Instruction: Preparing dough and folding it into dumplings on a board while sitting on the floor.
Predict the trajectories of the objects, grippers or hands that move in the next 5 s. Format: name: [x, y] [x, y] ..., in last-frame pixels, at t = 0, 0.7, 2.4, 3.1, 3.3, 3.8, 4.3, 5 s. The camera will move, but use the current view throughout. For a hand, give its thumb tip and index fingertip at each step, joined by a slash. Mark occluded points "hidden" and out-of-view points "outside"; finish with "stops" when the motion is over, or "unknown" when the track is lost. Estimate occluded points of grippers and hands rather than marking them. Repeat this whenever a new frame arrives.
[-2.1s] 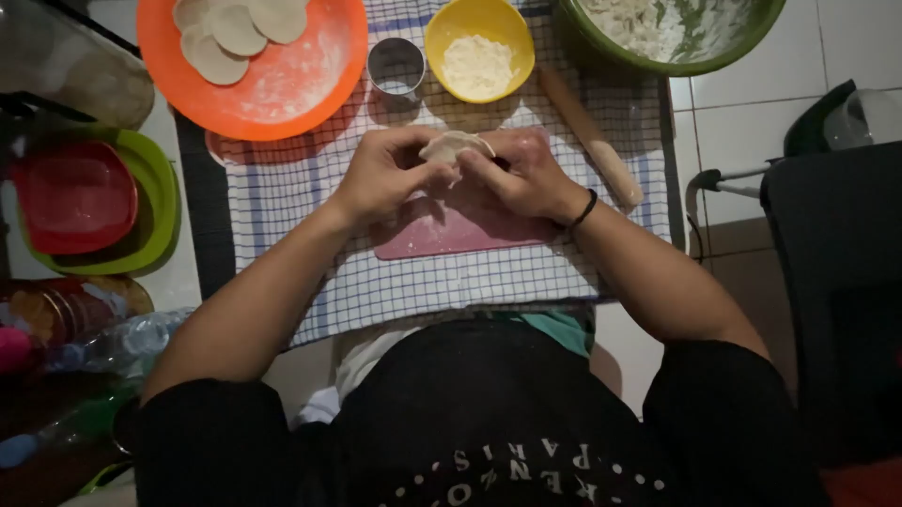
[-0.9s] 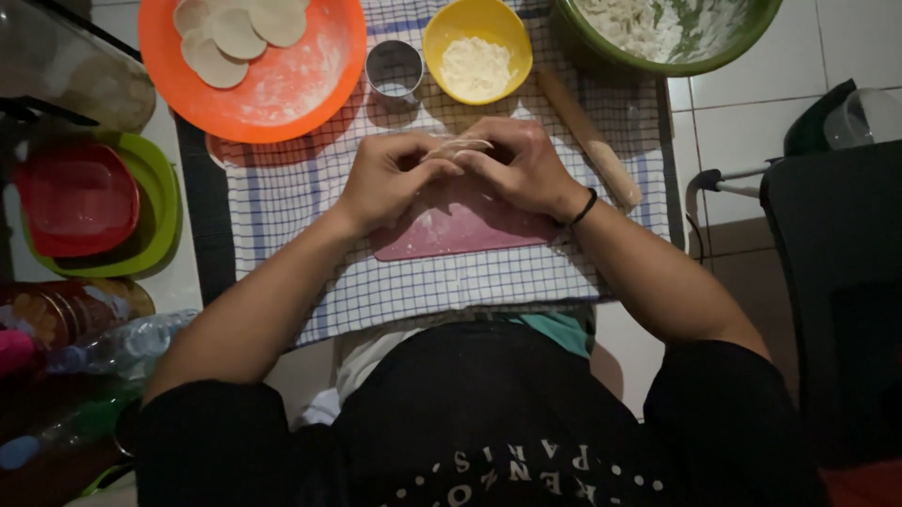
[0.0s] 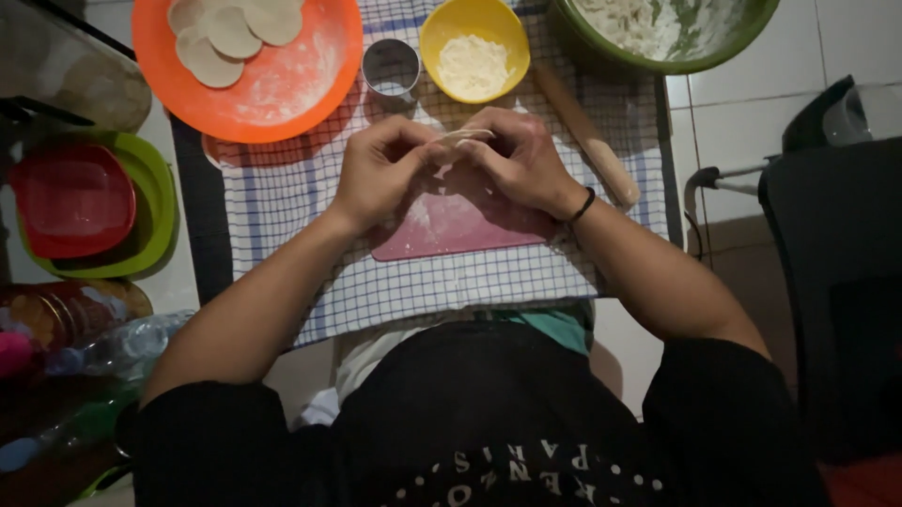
small piece of white dough: [462, 138] [459, 150] [485, 186] stops
left hand: [450, 145]/[444, 142] [454, 160]/[448, 149] [498, 170]/[509, 145] [618, 4]/outside [622, 7]/outside [621, 22]/outside [600, 5]/outside [597, 26]/outside
right hand: [463, 144]/[463, 144] [470, 158]/[456, 153] [687, 8]/outside [668, 6]/outside [669, 5]/outside outside [678, 27]/outside [698, 22]/[687, 13]

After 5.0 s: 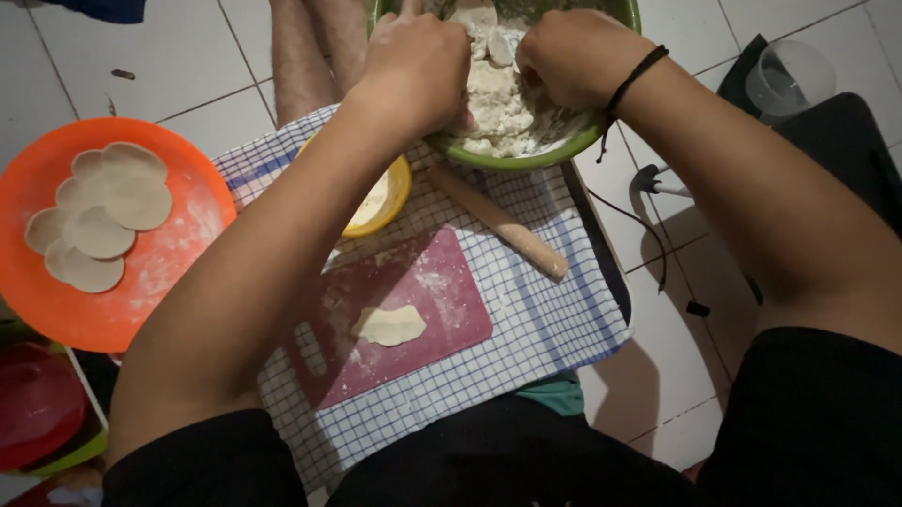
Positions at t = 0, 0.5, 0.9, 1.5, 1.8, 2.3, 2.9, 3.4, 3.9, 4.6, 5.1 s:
small piece of white dough: [390, 325] [390, 325] [390, 325] [390, 325] [390, 325] [390, 325] [390, 325] [390, 325] [388, 337] [368, 343] [382, 350]
left hand: [458, 123]/[444, 81] [460, 120]/[445, 79] [462, 120]/[445, 78] [479, 120]/[462, 88] [481, 117]/[454, 86] [483, 120]/[456, 87] [483, 116]/[462, 84] [454, 129]/[440, 115] [376, 374]/[359, 339] [372, 362]/[357, 336] [372, 365]/[357, 342]
right hand: [555, 89]/[541, 82] [537, 55]/[525, 61] [544, 85]/[510, 52] [511, 88]/[488, 85] [507, 66]/[501, 51] [524, 75]/[508, 68] [527, 92]/[514, 77] [527, 77]/[506, 70] [405, 345]/[383, 343] [384, 404]/[367, 352] [398, 357]/[376, 328]

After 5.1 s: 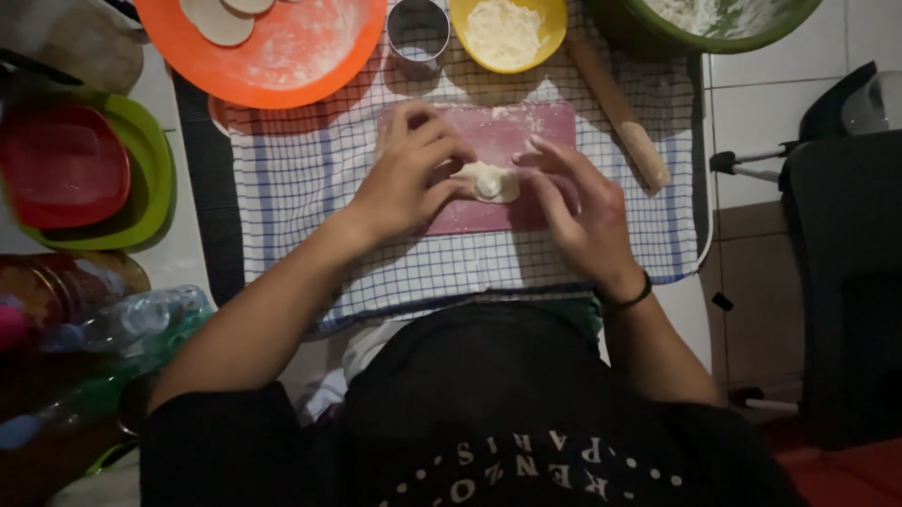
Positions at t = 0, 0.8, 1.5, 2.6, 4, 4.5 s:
small piece of white dough: [488, 182] [495, 179] [493, 164] [480, 154] [487, 161] [475, 155]
left hand: [476, 191]/[475, 161] [493, 192]/[500, 166] [485, 170]/[488, 155] [459, 135]/[479, 125] [475, 159]/[489, 129] [484, 163]/[482, 144]
right hand: [529, 179]/[526, 138] [502, 44]/[497, 31] [494, 45]/[490, 28] [501, 137]/[497, 132] [486, 165]/[493, 139] [483, 162]/[478, 144]

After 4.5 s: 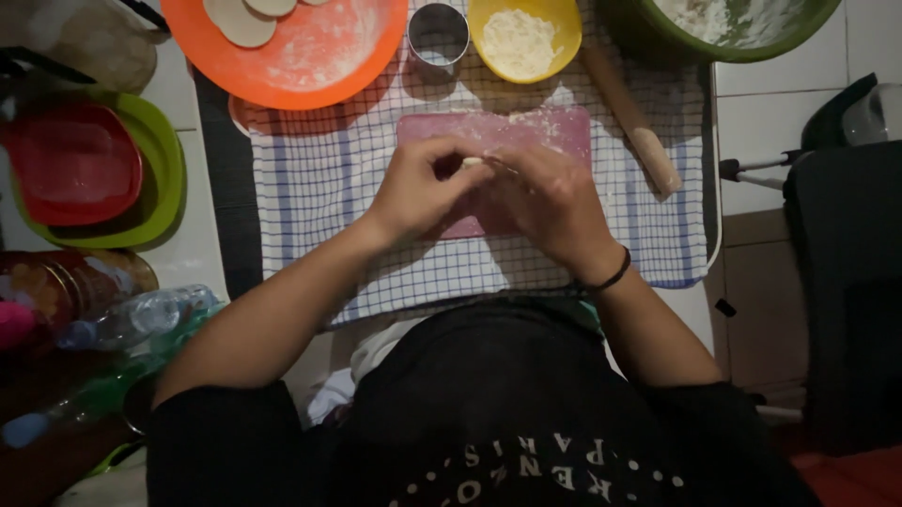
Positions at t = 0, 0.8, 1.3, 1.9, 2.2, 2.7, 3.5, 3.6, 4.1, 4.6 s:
small piece of white dough: [482, 165] [501, 168] [498, 165] [492, 161] [506, 170] [509, 167] [510, 159] [503, 167] [498, 169] [489, 177]
left hand: [490, 173]/[489, 154] [498, 185]/[496, 159] [490, 162]/[486, 155] [489, 168]/[487, 154] [492, 167]/[495, 161] [493, 171]/[493, 165] [483, 159]/[494, 150] [484, 155]/[493, 140] [496, 168]/[492, 146] [493, 169]/[494, 155]
right hand: [490, 172]/[486, 156] [504, 175]/[504, 160] [505, 178]/[502, 158] [484, 187]/[491, 167] [510, 179]/[506, 171] [501, 180]/[503, 166] [505, 154]/[520, 142] [508, 153]/[515, 133] [501, 172]/[508, 150] [508, 171]/[508, 159]

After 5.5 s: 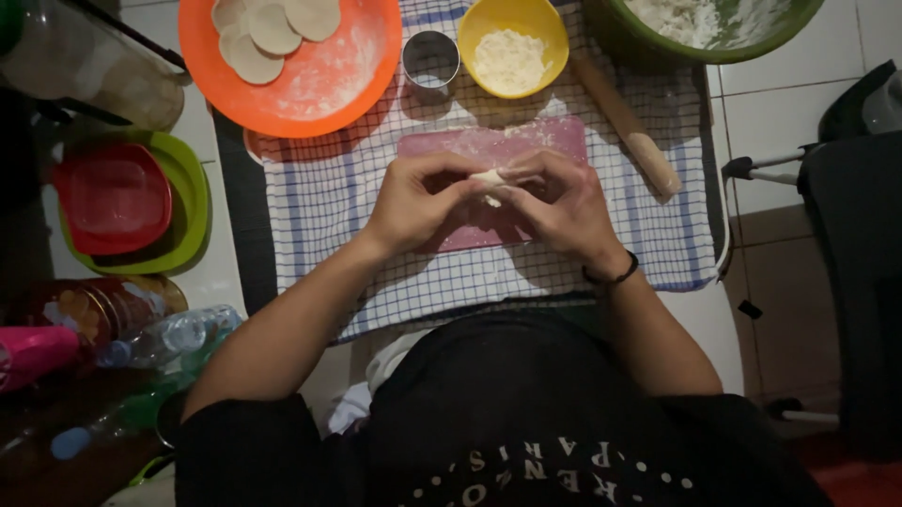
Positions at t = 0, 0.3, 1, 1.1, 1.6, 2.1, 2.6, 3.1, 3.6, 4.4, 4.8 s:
small piece of white dough: [489, 182] [493, 180] [495, 178] [496, 178] [528, 172] [477, 167] [469, 174] [470, 152] [470, 150] [476, 148] [481, 156]
left hand: [488, 191]/[487, 171] [487, 189]/[488, 167] [486, 179]/[472, 146] [488, 182]/[471, 148] [442, 128]/[450, 134] [416, 124]/[446, 132] [412, 121]/[440, 132] [420, 119]/[447, 130] [433, 126]/[453, 136] [436, 124]/[456, 130] [442, 128]/[460, 133]
right hand: [496, 193]/[503, 175] [500, 187]/[508, 175] [481, 193]/[471, 155] [486, 191]/[473, 152] [503, 173]/[496, 151] [476, 171]/[446, 164] [468, 174]/[447, 174] [472, 156]/[449, 129] [468, 154]/[446, 140] [471, 146]/[449, 140] [476, 126]/[458, 155]

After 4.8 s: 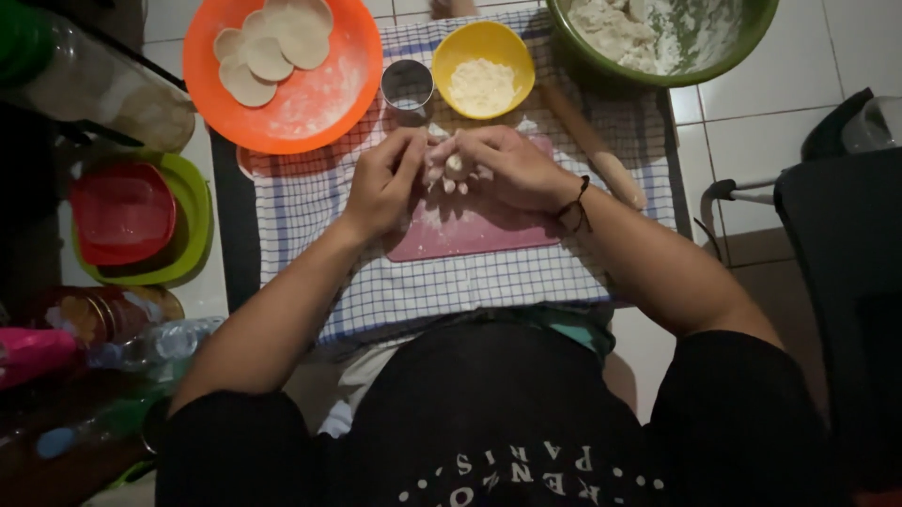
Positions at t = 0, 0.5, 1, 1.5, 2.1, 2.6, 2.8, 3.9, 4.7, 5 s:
small piece of white dough: [454, 165] [453, 146] [451, 144] [451, 158] [449, 157] [454, 162] [455, 160] [444, 154] stops
left hand: [417, 141]/[436, 147] [419, 137]/[436, 145] [415, 138]/[431, 157] [406, 132]/[429, 143] [410, 132]/[429, 144] [413, 133]/[433, 146] [414, 135]/[433, 146] [411, 139]/[426, 136] [437, 167]/[432, 148] [438, 164]/[430, 154]
right hand: [447, 137]/[433, 166] [453, 138]/[434, 125] [451, 170]/[431, 126] [447, 169]/[429, 149] [452, 138]/[430, 140] [450, 170]/[431, 165] [449, 169]/[429, 163] [453, 157]/[419, 135] [452, 147]/[428, 129] [471, 129]/[439, 110]

